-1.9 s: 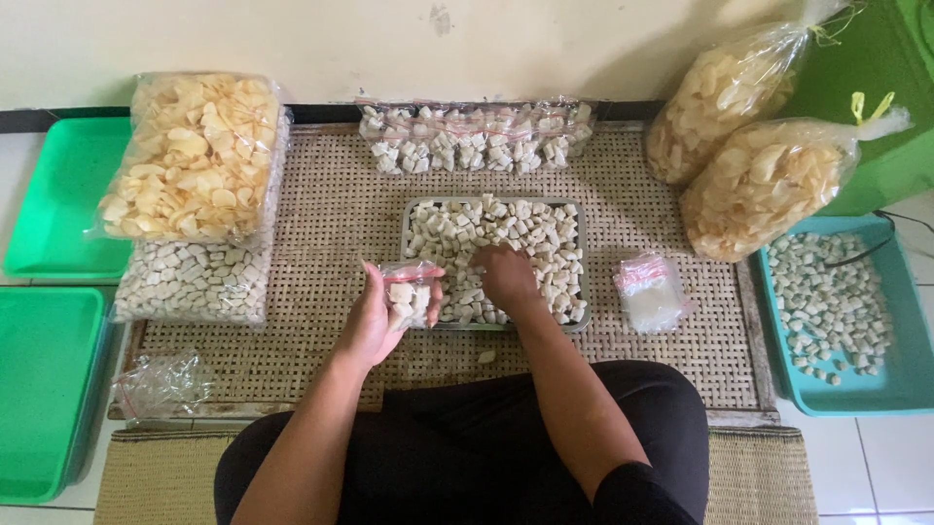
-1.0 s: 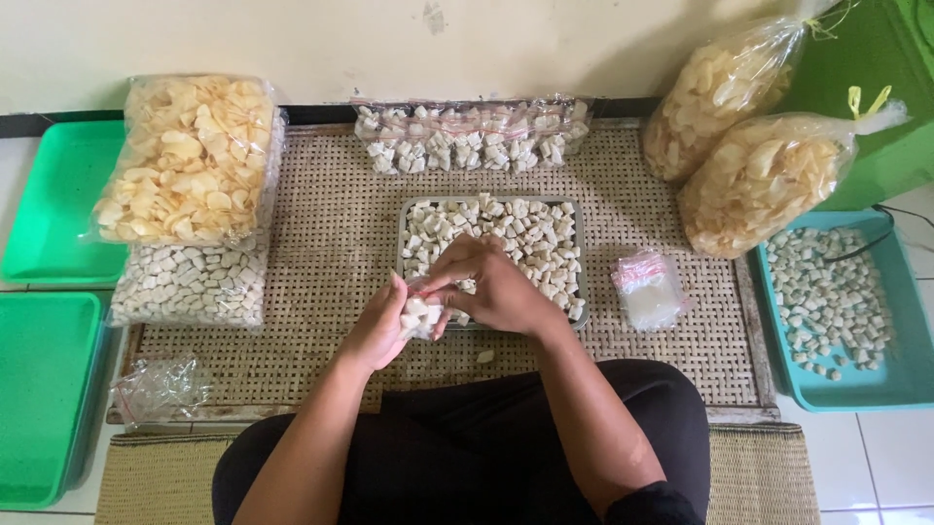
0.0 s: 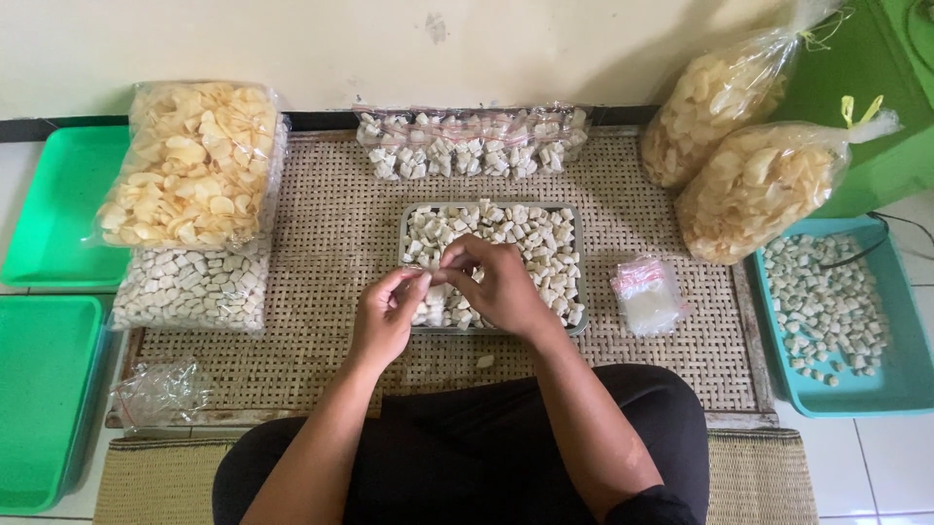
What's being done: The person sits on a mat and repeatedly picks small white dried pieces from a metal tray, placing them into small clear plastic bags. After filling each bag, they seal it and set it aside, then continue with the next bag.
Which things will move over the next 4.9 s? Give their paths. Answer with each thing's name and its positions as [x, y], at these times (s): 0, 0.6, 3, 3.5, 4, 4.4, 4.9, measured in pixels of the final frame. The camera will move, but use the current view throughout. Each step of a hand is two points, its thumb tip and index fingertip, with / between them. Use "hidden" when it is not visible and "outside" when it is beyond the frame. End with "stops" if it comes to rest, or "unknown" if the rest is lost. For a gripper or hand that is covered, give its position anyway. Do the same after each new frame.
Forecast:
small clear zip bag: [430, 296] [437, 298] [363, 116] hidden hidden hidden hidden
small clear zip bag: hidden hidden hidden hidden [602, 236] [609, 269] [642, 307]
right hand: [437, 281]/[438, 269] [444, 286]/[445, 282] [373, 103]/[370, 101] [473, 204]/[472, 205] [603, 237]/[615, 218] [622, 268]/[622, 266] [649, 293]/[640, 291]

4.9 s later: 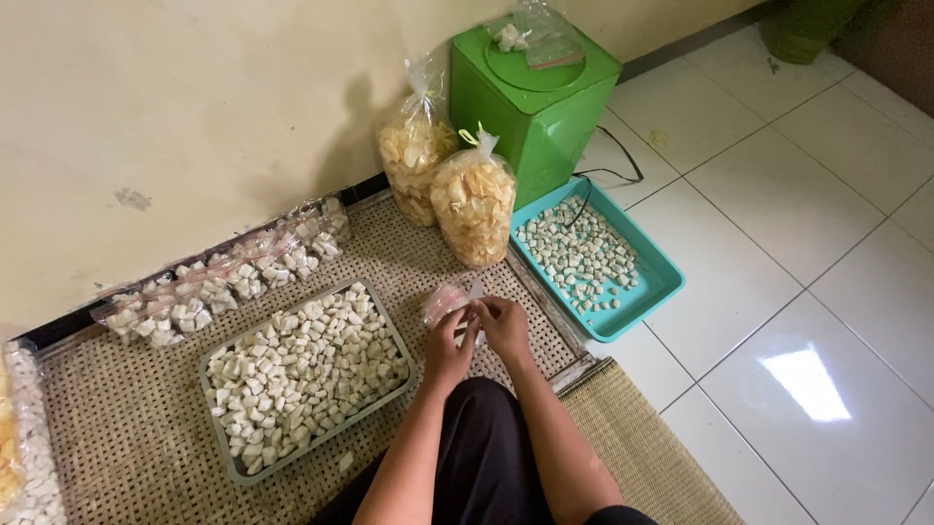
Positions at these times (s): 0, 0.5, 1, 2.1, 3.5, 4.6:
small clear zip bag: [473, 315] [472, 329] [468, 333] [260, 464] stops
left hand: [475, 317]/[473, 305] [475, 332]/[475, 331] [454, 328]/[456, 332] [255, 461]/[254, 457] stops
right hand: [474, 301]/[469, 303] [476, 319]/[473, 320] [500, 310]/[488, 312] [263, 454]/[264, 453] [252, 483]/[248, 449] [261, 470]/[261, 445]

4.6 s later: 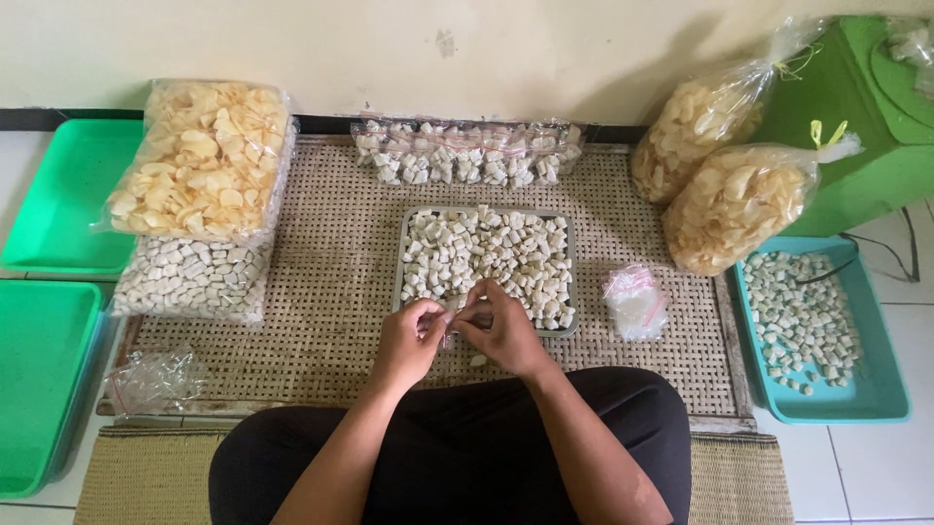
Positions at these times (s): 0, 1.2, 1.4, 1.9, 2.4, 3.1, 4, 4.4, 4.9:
small clear zip bag: [450, 324] [453, 307] [454, 308] [432, 334] [445, 333] [449, 365] [437, 332] [411, 317] [421, 310]
left hand: [445, 320]/[445, 316] [447, 318]/[451, 324] [444, 320]/[443, 329] [424, 329]/[424, 341] [449, 335]/[442, 340] [474, 379]/[462, 361] [442, 331]/[446, 332] [380, 287]/[439, 303] [387, 284]/[450, 295]
right hand: [452, 327]/[461, 307] [458, 317]/[472, 307] [474, 306]/[475, 313] [430, 359]/[438, 359] [439, 342]/[441, 349] [445, 390]/[457, 393] [487, 323]/[467, 311] [470, 288]/[466, 276] [440, 276]/[445, 269]

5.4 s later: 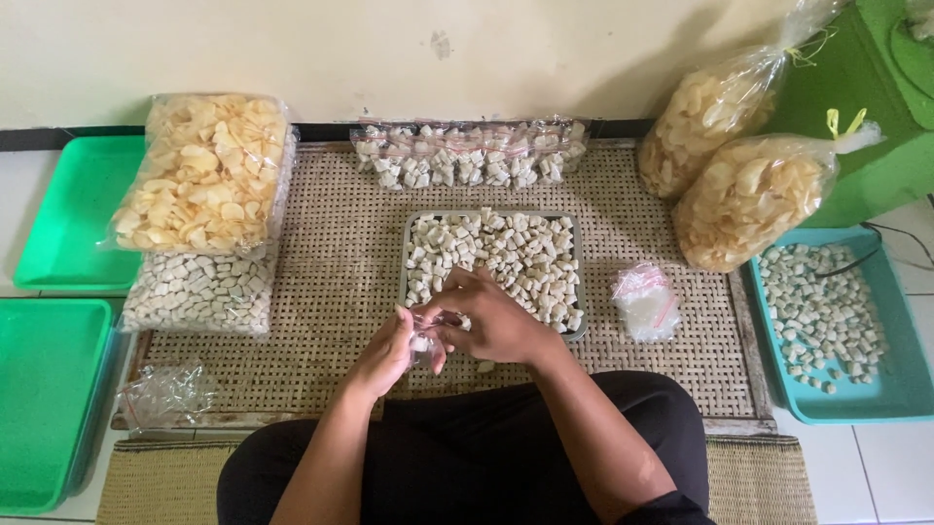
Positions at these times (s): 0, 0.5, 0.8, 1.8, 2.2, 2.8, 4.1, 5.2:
small clear zip bag: [423, 338] [418, 323] [408, 315] [424, 325] [428, 325] [426, 326] [423, 316] [419, 306]
left hand: [399, 305]/[461, 311] [394, 290]/[445, 320] [371, 284]/[437, 302] [406, 291]/[449, 327] [405, 294]/[447, 330] [411, 297]/[442, 329] [411, 293]/[435, 319] [395, 286]/[427, 288]
right hand: [429, 333]/[418, 322] [456, 277]/[445, 267] [478, 303]/[470, 297] [441, 303]/[432, 297] [450, 286]/[442, 285] [436, 311]/[436, 310] [445, 291]/[440, 301] [475, 282]/[466, 272]

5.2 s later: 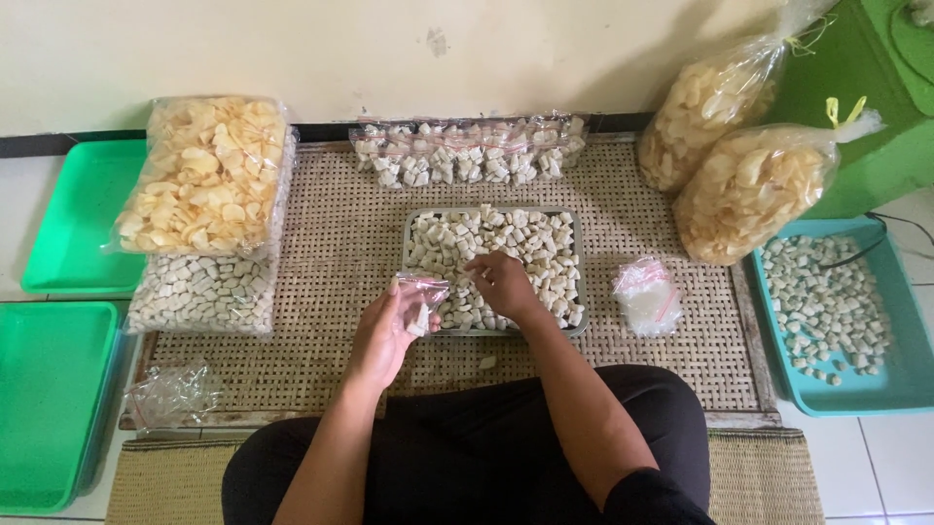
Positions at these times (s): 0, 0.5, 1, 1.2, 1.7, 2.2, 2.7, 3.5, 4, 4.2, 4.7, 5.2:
left hand: [396, 284]/[428, 286] [417, 285]/[443, 302] [420, 289]/[444, 298] [420, 292]/[442, 299] [412, 286]/[438, 301] [414, 282]/[443, 292] [406, 285]/[436, 292] [402, 286]/[423, 284] [406, 287]/[423, 285] [404, 286]/[418, 286] [394, 277]/[424, 286] [400, 285]/[410, 279]
right hand: [476, 279]/[467, 270] [438, 292]/[433, 280] [440, 288]/[438, 280] [433, 293]/[434, 295] [432, 318]/[434, 300] [423, 328]/[417, 318] [454, 285]/[450, 298] [479, 304]/[474, 299] [440, 287]/[441, 276] [440, 286]/[441, 275] [436, 283]/[431, 278] [443, 275]/[438, 266]

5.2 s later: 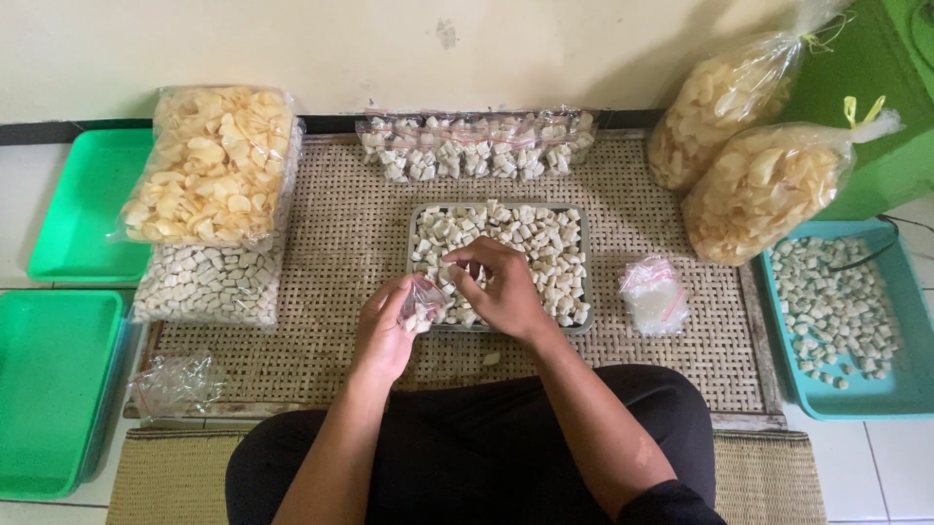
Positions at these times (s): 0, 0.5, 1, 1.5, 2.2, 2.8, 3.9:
small clear zip bag: [422, 305] [423, 306] [426, 305] [433, 309] [434, 319] [445, 336] [441, 321]
left hand: [405, 280]/[415, 275] [412, 283]/[416, 275] [417, 284]/[431, 285] [448, 315]/[456, 298] [445, 327]/[454, 288] [459, 341]/[473, 312] [461, 332]/[471, 311]
right hand: [449, 271]/[444, 262] [429, 298]/[430, 285] [423, 291]/[424, 288] [441, 284]/[430, 289] [430, 312]/[423, 302] [442, 312]/[449, 289] [455, 296]/[453, 305]

